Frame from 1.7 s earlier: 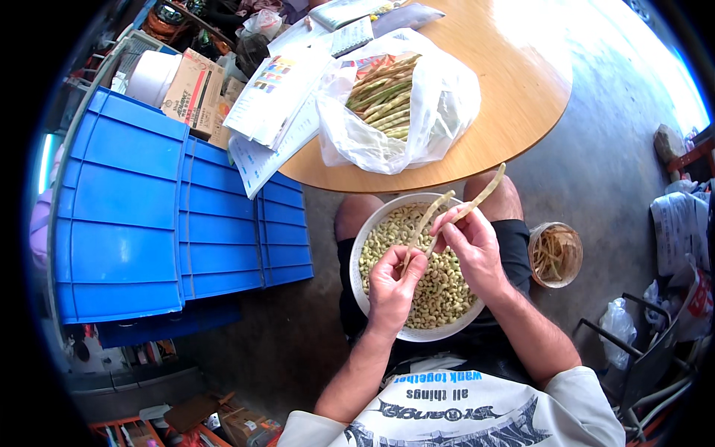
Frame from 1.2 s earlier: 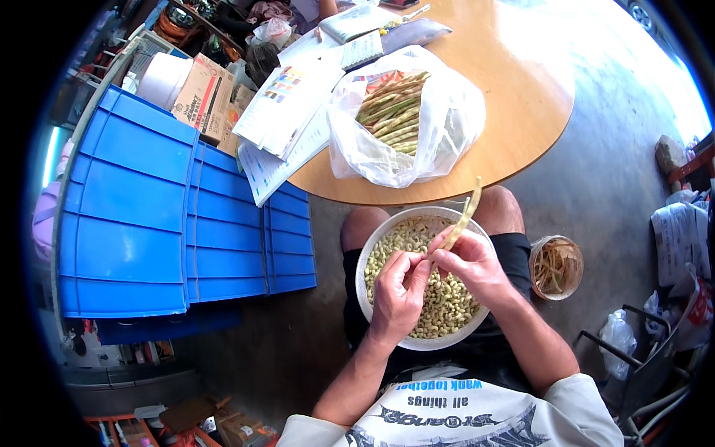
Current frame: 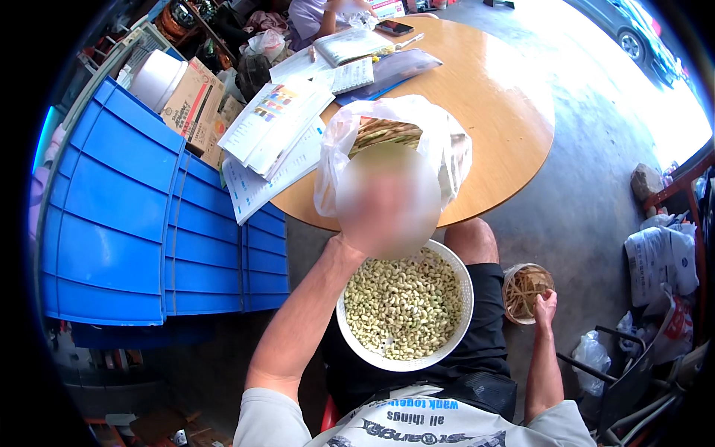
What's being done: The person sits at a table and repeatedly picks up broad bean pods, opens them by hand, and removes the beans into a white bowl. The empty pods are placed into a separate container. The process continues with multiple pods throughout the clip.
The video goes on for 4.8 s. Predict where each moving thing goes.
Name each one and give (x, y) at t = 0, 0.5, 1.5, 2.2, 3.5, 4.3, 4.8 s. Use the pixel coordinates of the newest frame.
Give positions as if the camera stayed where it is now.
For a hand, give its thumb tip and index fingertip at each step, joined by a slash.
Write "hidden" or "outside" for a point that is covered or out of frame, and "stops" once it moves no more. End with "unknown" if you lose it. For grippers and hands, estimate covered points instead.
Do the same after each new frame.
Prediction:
long green bean pod: hidden (332, 121) (399, 297) (398, 305) (405, 310) (398, 317) (403, 318)
left hand: (409, 198)/(406, 190) (347, 147)/(352, 144) (393, 277)/(380, 270) (390, 279)/(388, 269) (404, 283)/(401, 279) stops
right hand: (539, 295)/(546, 289) (541, 260)/(541, 251) (407, 303)/(409, 298) (406, 295)/(407, 295) (410, 286)/(415, 285) stops

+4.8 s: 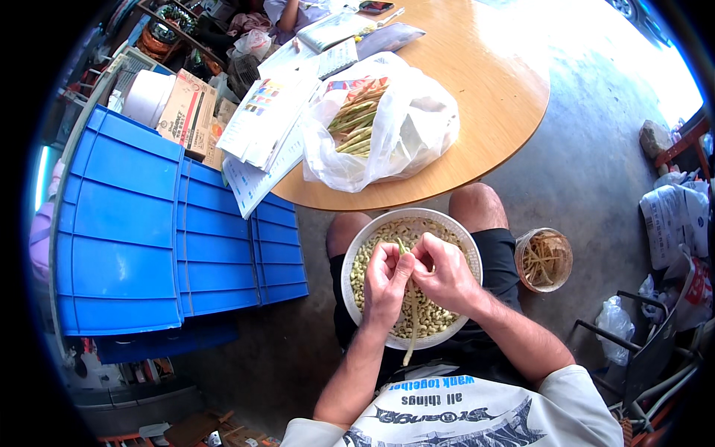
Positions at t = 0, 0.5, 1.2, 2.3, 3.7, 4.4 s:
long green bean pod: (412, 293) (415, 290) (419, 288) (413, 285) (423, 274) (421, 270)
left hand: (406, 252)/(406, 252) (401, 252)/(408, 254) (410, 261)/(415, 255) (397, 254)/(401, 254) (409, 262)/(407, 256) (417, 263)/(413, 258)

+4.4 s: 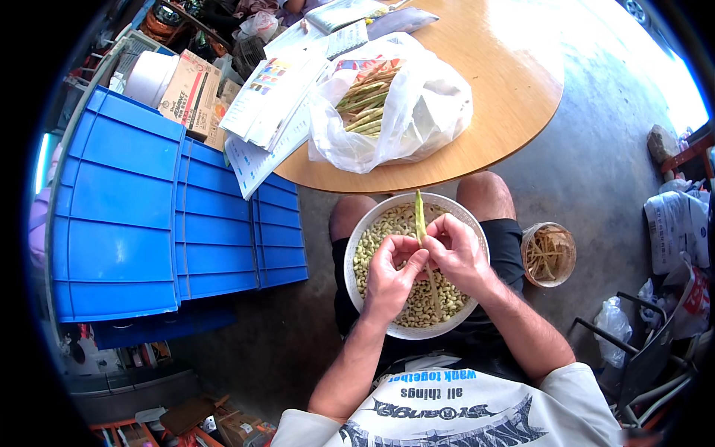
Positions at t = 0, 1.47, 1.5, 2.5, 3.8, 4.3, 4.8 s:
long green bean pod: (427, 257) (410, 257) (410, 257) (411, 244) (407, 241) (411, 236) (418, 227)
left hand: (423, 250)/(419, 245) (392, 239)/(392, 240) (391, 239)/(391, 239) (401, 247)/(405, 245) (407, 248)/(412, 244) (417, 253)/(416, 246) (421, 255)/(418, 247)
right hand: (426, 239)/(431, 238) (435, 228)/(433, 243) (434, 228)/(433, 243) (420, 254)/(424, 263) (421, 252)/(430, 258) (425, 247)/(432, 245) (427, 244)/(430, 243)

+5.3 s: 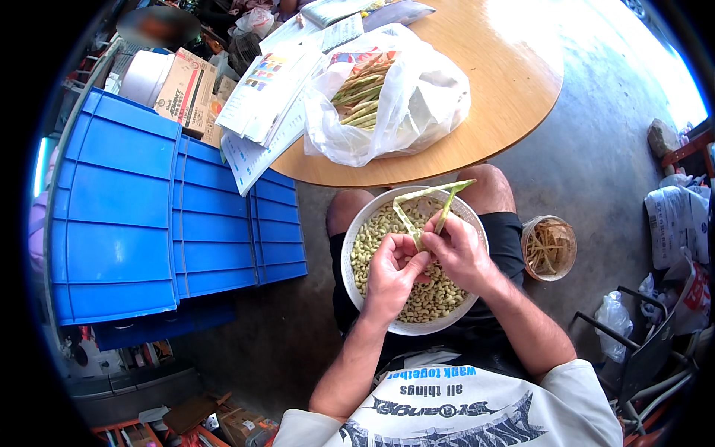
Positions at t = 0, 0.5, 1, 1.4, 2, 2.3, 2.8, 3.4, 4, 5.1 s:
long green bean pod: (420, 212) (424, 208) (433, 209) (464, 187) (565, 235) (561, 246) hidden hidden hidden hidden
yellow-green bean pod: hidden hidden hidden hidden hidden hidden (310, 93) (387, 209) (396, 232) (418, 247)
left hand: (425, 254)/(418, 243) (424, 249)/(420, 242) (419, 254)/(418, 244) (421, 252)/(425, 239) (368, 95)/(372, 87) (380, 111)/(379, 98) (301, 84)/(302, 79) (375, 200)/(380, 197) (387, 226)/(394, 212) (415, 234)/(415, 237)
right hand: (427, 237)/(431, 232) (428, 236)/(434, 232) (430, 234)/(434, 229) (453, 217)/(457, 215) (560, 242)/(561, 240) (560, 262)/(564, 258) (562, 230)/(562, 222) (444, 226)/(441, 217) (419, 252)/(417, 251) (419, 243)/(426, 246)

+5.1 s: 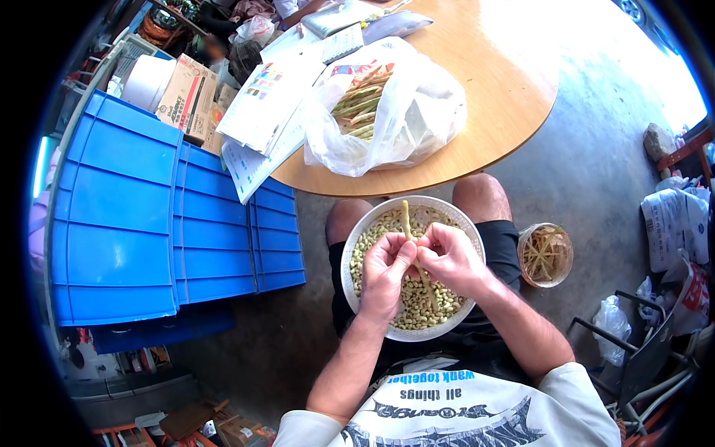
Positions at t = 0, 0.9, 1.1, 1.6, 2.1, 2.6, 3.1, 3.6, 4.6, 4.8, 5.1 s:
yellow-green bean pod: (416, 256) (412, 239) (414, 239) (406, 226) (412, 231) (411, 245) (407, 238) (405, 237) (417, 217) stops
left hand: (412, 243)/(413, 246) (388, 240)/(390, 237) (382, 242)/(385, 239) (403, 255)/(399, 237) (402, 257)/(396, 253) (403, 257)/(397, 255) (378, 250)/(376, 248) (365, 252)/(364, 249) (396, 267)/(399, 251) (398, 264)/(398, 251) (414, 261)/(414, 254)
right hand: (417, 251)/(423, 255) (430, 232)/(430, 237) (429, 231)/(429, 238) (422, 237)/(414, 230) (431, 229)/(424, 227) (425, 236)/(424, 234) (428, 234)/(429, 229) (433, 236)/(432, 231) (433, 248)/(433, 236) (433, 251)/(431, 238) (431, 254)/(427, 240)

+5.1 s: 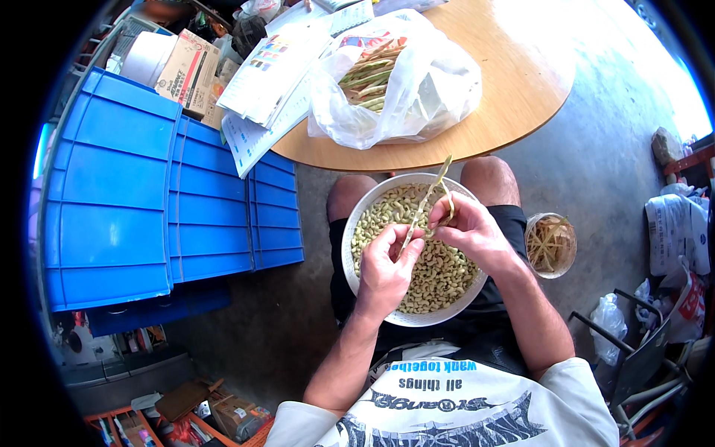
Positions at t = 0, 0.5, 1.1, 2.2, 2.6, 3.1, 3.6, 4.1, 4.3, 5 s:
yellow-green bean pod: (428, 199) (425, 200) (417, 219) (432, 234) (428, 226) (430, 237) (433, 224) (473, 226) (476, 230) (437, 217)
left hand: (420, 241)/(420, 234) (422, 245)/(421, 241) (411, 222)/(411, 214) (409, 232)/(412, 227) (420, 239)/(421, 231) (407, 253)/(406, 243) (410, 242)/(407, 238) (396, 219)/(394, 211) (400, 215)/(397, 212) (423, 224)/(422, 225)
right hand: (438, 235)/(435, 221) (433, 239)/(433, 226) (424, 246)/(422, 240) (444, 207)/(436, 209) (429, 227)/(432, 224) (436, 235)/(432, 227) (432, 235)/(423, 222) (480, 186)/(479, 201) (478, 190)/(477, 203) (437, 216)/(437, 218)

